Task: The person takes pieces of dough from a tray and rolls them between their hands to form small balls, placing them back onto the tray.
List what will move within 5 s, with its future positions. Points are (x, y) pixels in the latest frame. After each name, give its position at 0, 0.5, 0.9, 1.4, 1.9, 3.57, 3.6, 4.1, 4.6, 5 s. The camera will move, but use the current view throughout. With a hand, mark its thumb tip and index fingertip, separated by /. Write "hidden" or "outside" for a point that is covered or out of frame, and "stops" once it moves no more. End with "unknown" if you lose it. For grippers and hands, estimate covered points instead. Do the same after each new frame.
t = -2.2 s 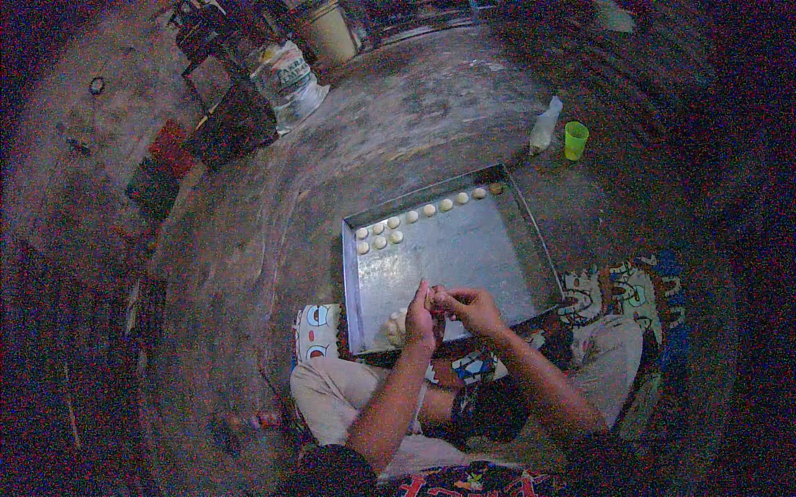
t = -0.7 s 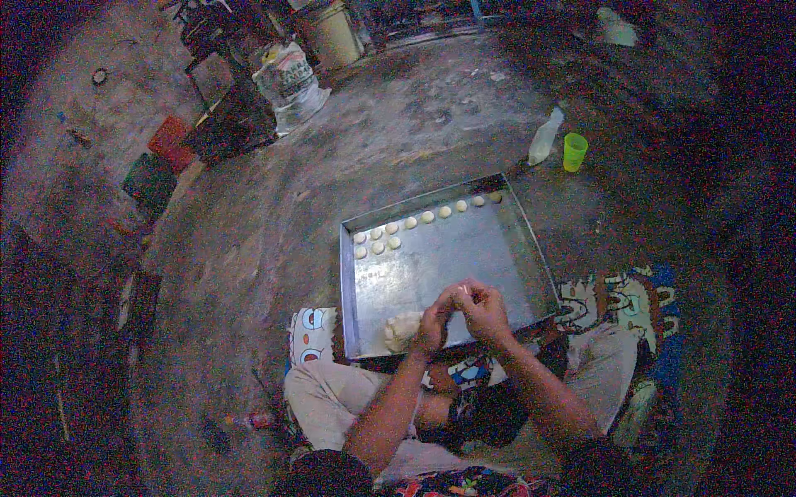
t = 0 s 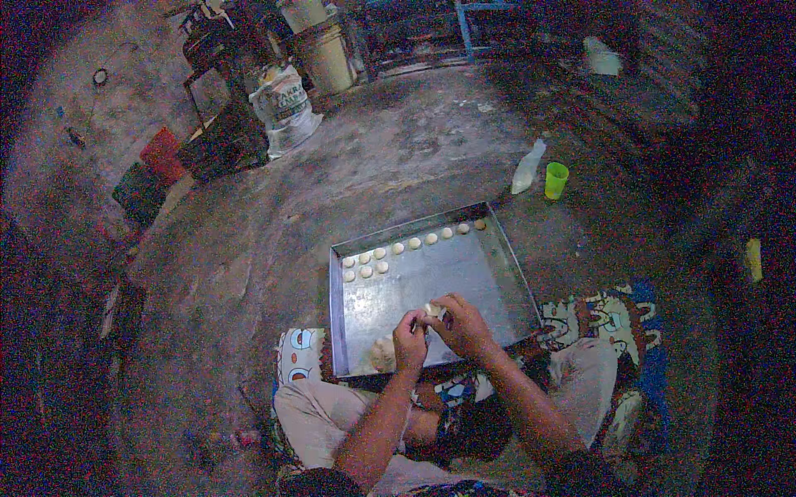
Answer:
small piece of dough: (434, 311) (434, 309) (434, 310) (453, 308) (462, 315) (467, 323) (469, 324) (457, 318) (435, 314) (449, 320)
left hand: (424, 313)/(428, 313) (436, 312)/(432, 301) (429, 306)/(431, 303) (457, 313)/(455, 302) (458, 315)/(463, 315) (460, 323)/(472, 316) (462, 323)/(474, 314) (453, 323)/(459, 310) (424, 305)/(446, 300) (450, 325)/(458, 311)
right hand: (430, 316)/(439, 304) (445, 307)/(442, 313) (441, 316)/(443, 304) (462, 307)/(461, 309) (468, 325)/(474, 312) (469, 322)/(461, 335) (470, 323)/(462, 335) (466, 320)/(457, 337) (445, 310)/(441, 323) (457, 309)/(449, 321)

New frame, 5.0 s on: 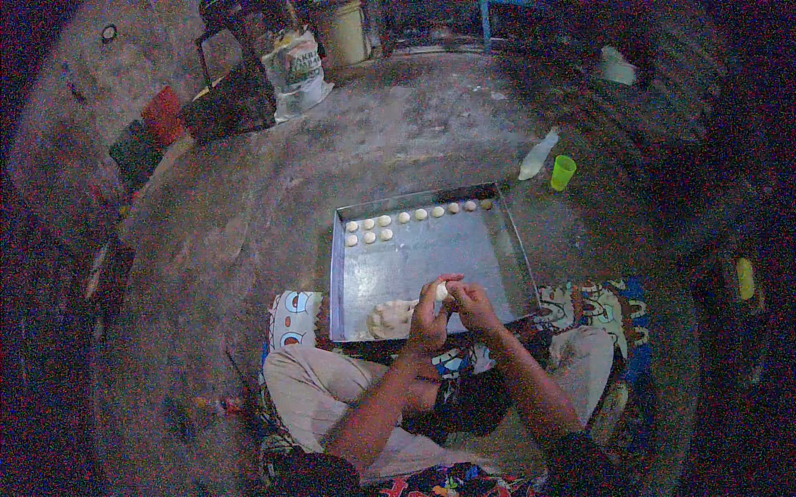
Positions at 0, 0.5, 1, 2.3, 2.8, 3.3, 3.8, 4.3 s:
small piece of dough: (443, 292) (434, 310) (454, 308) (456, 302) (442, 304) (443, 308) (449, 308) (446, 302)
left hand: (446, 293)/(452, 283) (423, 307)/(446, 302) (445, 312)/(447, 305) (447, 311)/(447, 299) (434, 307)/(437, 307) (435, 312)/(436, 315) (439, 312)/(442, 310) (439, 303)/(441, 304)
right hand: (450, 283)/(440, 296) (438, 315)/(431, 319) (461, 300)/(454, 325) (456, 303)/(451, 316) (447, 315)/(453, 307) (445, 323)/(451, 316) (447, 318)/(456, 314) (443, 312)/(453, 310)

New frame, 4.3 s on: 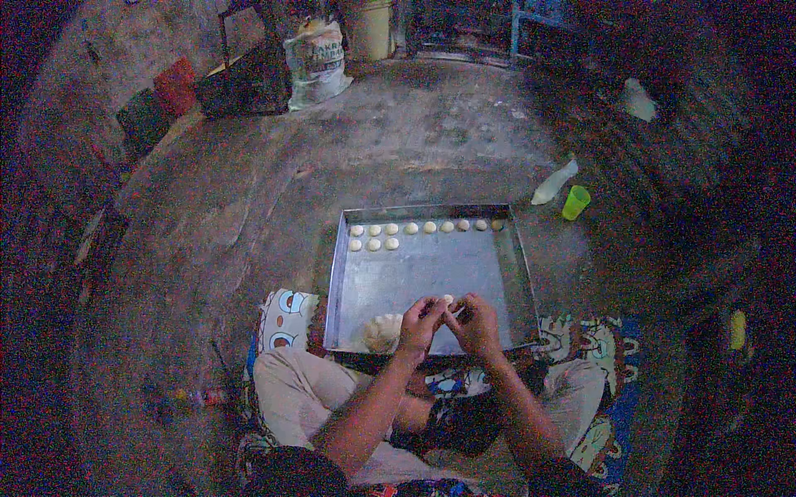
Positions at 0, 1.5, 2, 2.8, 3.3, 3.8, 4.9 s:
small piece of dough: (448, 302) (437, 329) (444, 328) (445, 316) (391, 287) (369, 313) hidden
left hand: (441, 303)/(442, 303) (442, 331)/(447, 331) (440, 318)/(446, 326) (438, 302)/(444, 306) (385, 282)/(389, 274) (368, 283)/(372, 302) (467, 304)/(452, 276)
right hand: (445, 313)/(455, 311) (447, 327)/(445, 323) (450, 319)/(454, 321) (457, 315)/(459, 314) (460, 306)/(465, 306) (429, 338)/(437, 331) (463, 296)/(438, 295)

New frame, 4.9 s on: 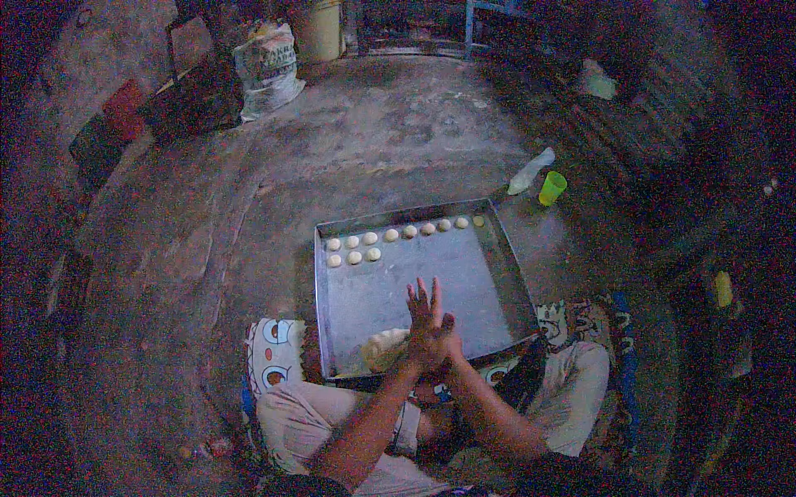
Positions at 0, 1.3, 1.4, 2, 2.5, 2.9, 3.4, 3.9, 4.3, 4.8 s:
small piece of dough: hidden (424, 319) (418, 320) (425, 318) (419, 315) (416, 318) (419, 331) (412, 352) (405, 351) (409, 346)
left hand: (452, 310)/(432, 284) (415, 315)/(413, 314) (410, 314)/(408, 313) (426, 329)/(427, 331) (418, 316)/(416, 325) (411, 321)/(408, 318) (419, 328)/(413, 329) (412, 344)/(419, 352) (405, 351)/(409, 349) (407, 343)/(411, 337)
right hand: (445, 303)/(418, 305) (432, 323)/(431, 326) (429, 328)/(426, 330) (449, 327)/(447, 321) (430, 322)/(430, 325) (422, 321)/(422, 316) (421, 343)/(424, 324) (412, 361)/(416, 347) (407, 361)/(407, 340) (410, 352)/(414, 343)

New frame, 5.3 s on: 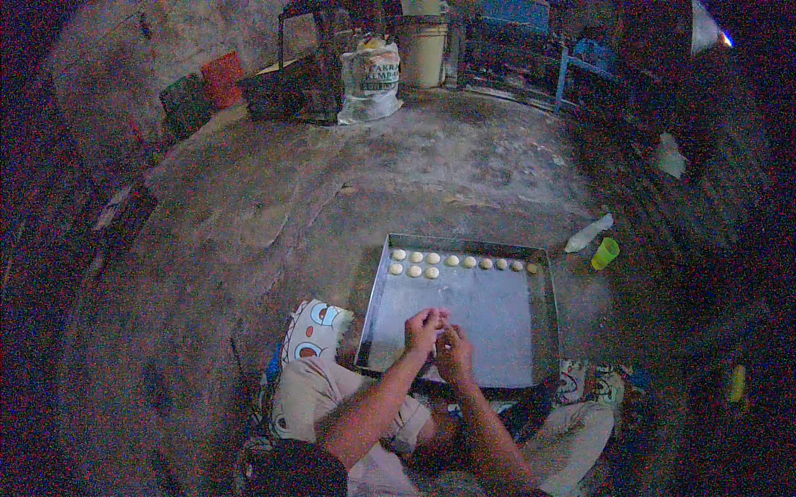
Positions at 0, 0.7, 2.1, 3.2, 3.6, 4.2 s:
small piece of dough: (442, 328) (452, 320) (453, 333) (466, 327) (456, 323) (454, 321)
left hand: (439, 310)/(446, 313) (451, 323)/(451, 309) (449, 334)/(457, 326) (463, 324)/(471, 314) (446, 315)/(461, 316) (449, 317)/(463, 313)
right hand: (440, 333)/(441, 323) (452, 318)/(456, 317) (459, 336)/(449, 335) (464, 317)/(456, 317) (461, 323)/(453, 335) (458, 321)/(451, 322)

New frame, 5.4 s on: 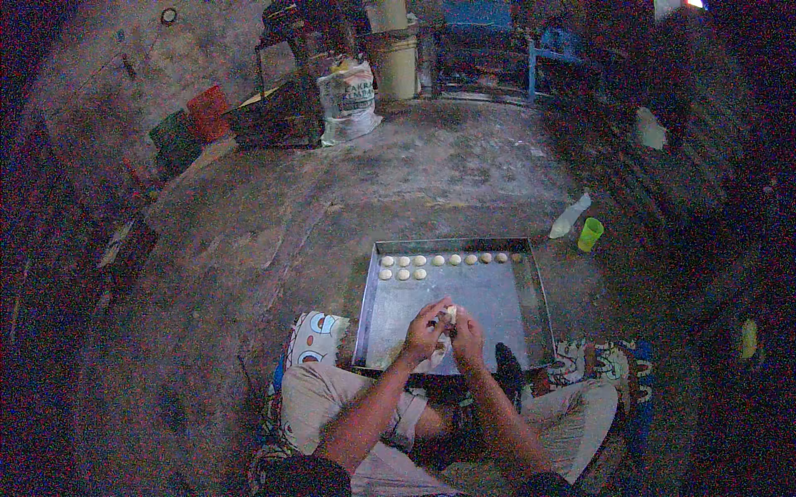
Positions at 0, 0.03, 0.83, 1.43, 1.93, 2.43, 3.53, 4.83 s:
small piece of dough: (450, 314) (450, 314) (441, 327) (444, 336) (453, 349) (450, 357) (442, 346) (431, 328)
left hand: (448, 317)/(450, 302) (447, 318)/(449, 302) (440, 320)/(445, 318) (443, 340)/(448, 330) (450, 353)/(453, 338) (441, 354)/(452, 350) (446, 348)/(449, 337) (433, 328)/(439, 333)
right hand: (455, 316)/(450, 311) (454, 317)/(448, 311) (449, 326)/(443, 332) (451, 347)/(454, 337) (458, 350)/(458, 350) (448, 364)/(450, 356) (455, 351)/(453, 350) (450, 338)/(452, 321)

